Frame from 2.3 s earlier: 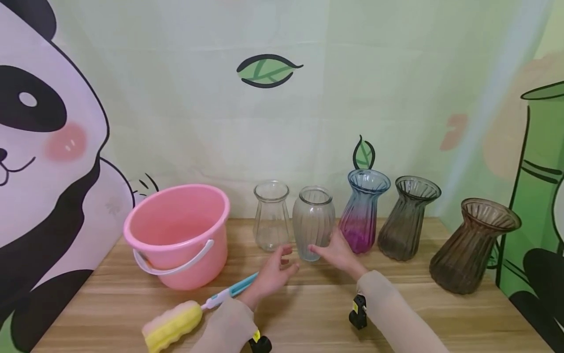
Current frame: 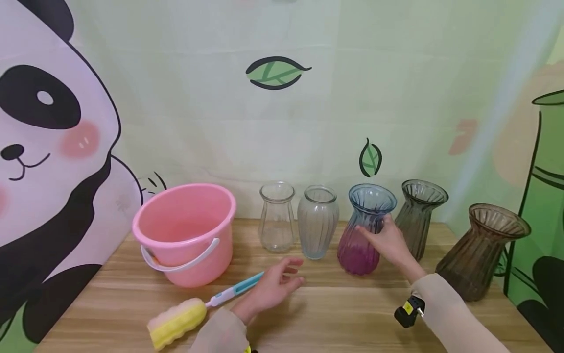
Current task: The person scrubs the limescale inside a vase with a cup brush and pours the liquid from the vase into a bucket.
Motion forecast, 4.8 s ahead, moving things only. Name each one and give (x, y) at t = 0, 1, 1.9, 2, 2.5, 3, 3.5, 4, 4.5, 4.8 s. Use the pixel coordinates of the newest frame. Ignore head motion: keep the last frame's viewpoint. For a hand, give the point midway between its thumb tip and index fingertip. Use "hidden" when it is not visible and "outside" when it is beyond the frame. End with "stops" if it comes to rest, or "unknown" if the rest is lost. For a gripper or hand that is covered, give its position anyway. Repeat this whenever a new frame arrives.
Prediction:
blue and purple glass vase: (364, 230) (323, 273) (300, 276) stops
yellow sponge cup brush with blue handle: (208, 305) (208, 305) (208, 305) (208, 305) (208, 305) (209, 303) (214, 299) (232, 283) (238, 250) (220, 228)
left hand: (299, 262) (313, 266) (294, 268) (292, 269) (268, 262) (270, 268) (275, 255) (280, 215) (230, 186) (176, 179)
right hand: (359, 216) (314, 257) (296, 259) (296, 258) (301, 269) (301, 275) stops

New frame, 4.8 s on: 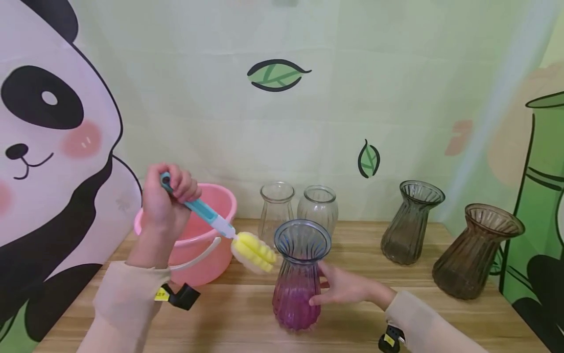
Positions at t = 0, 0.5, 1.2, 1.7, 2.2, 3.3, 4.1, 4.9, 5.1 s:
yellow sponge cup brush with blue handle: (222, 227) (203, 197) (248, 209) (274, 212) (294, 220) (302, 271) (299, 262) (301, 266) (301, 272)
left hand: (179, 178) (117, 178) (190, 163) (243, 153) (283, 160) (307, 214) (304, 206) (304, 208) (307, 217)

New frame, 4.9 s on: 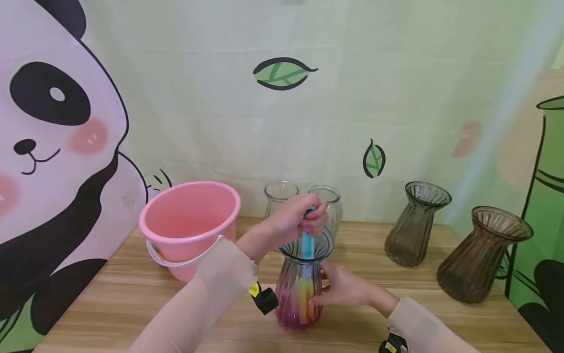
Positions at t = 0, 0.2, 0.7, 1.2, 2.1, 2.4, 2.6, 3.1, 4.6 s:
yellow sponge cup brush with blue handle: (307, 267) (307, 273) (308, 272) (307, 254) (307, 272) (307, 272) (307, 271) (306, 237) (309, 273)
left hand: (309, 208) (311, 216) (312, 217) (309, 196) (310, 212) (309, 214) (310, 214) (309, 177) (314, 215)

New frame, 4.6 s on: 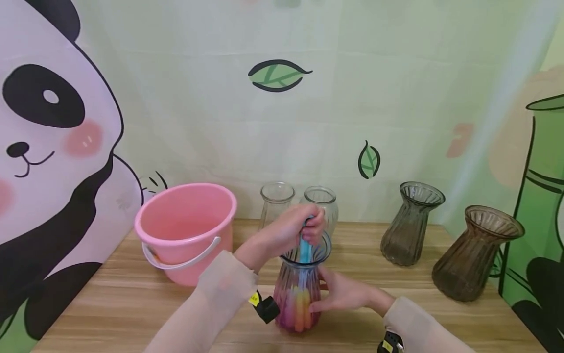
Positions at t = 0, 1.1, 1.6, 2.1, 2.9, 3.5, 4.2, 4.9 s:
yellow sponge cup brush with blue handle: (304, 274) (301, 251) (300, 273) (300, 269) (300, 242) (301, 274) (301, 243) (304, 264)
left hand: (309, 215) (301, 190) (303, 213) (301, 209) (304, 183) (306, 215) (302, 182) (308, 204)

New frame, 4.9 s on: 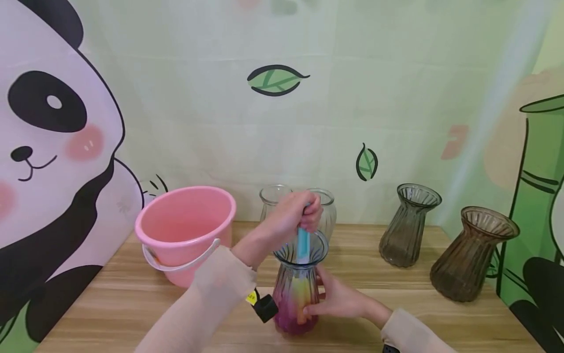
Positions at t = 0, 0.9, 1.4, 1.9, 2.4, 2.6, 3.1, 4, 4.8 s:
yellow sponge cup brush with blue handle: (302, 264) (301, 271) (297, 237) (302, 274) (301, 275) (298, 266) (295, 237) (297, 274) (283, 228)
left hand: (306, 205) (303, 210) (296, 177) (305, 217) (304, 217) (298, 206) (290, 176) (297, 212) (266, 165)

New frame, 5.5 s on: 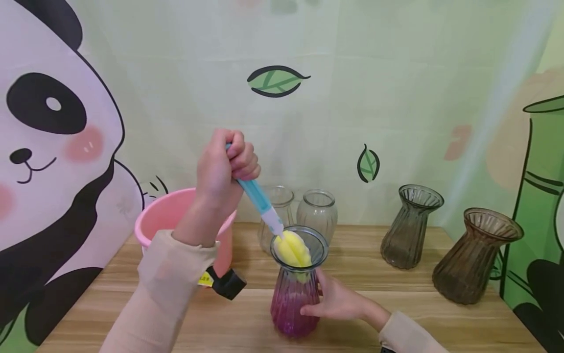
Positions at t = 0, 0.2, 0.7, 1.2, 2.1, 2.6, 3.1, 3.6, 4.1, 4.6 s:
blue and purple glass vase: (297, 282) (298, 283) (298, 282) (298, 282) (298, 282) (298, 281) (299, 282) (297, 281) (292, 278) (276, 254)
yellow sponge cup brush with blue handle: (271, 218) (266, 217) (215, 192) (198, 254) (225, 290) (206, 308) stops
left hand: (234, 152) (224, 153) (130, 131) (205, 183) (265, 241) (266, 261) (271, 246) (192, 211) (149, 214) (147, 218)
right hand: (296, 274) (296, 274) (298, 278) (297, 276) (298, 275) (299, 274) (300, 273) (294, 277) (289, 271) (275, 249)

